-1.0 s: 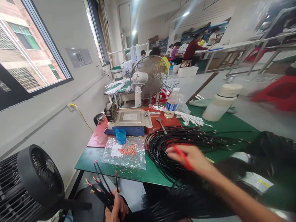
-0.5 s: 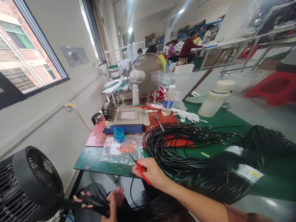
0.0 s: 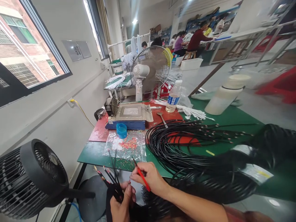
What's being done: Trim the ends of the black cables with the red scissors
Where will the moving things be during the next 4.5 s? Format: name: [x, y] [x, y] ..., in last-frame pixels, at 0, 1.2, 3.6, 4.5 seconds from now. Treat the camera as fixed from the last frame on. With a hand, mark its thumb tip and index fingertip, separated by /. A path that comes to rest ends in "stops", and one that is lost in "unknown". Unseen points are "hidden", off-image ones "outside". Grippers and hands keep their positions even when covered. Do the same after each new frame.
red scissors: [141, 175] [144, 183] hidden [136, 182]
left hand: [130, 184]/[131, 186] [128, 185]/[127, 182] [130, 191]/[131, 193] [127, 188]/[128, 190]
right hand: [130, 176]/[135, 179] [132, 186]/[144, 191] unknown

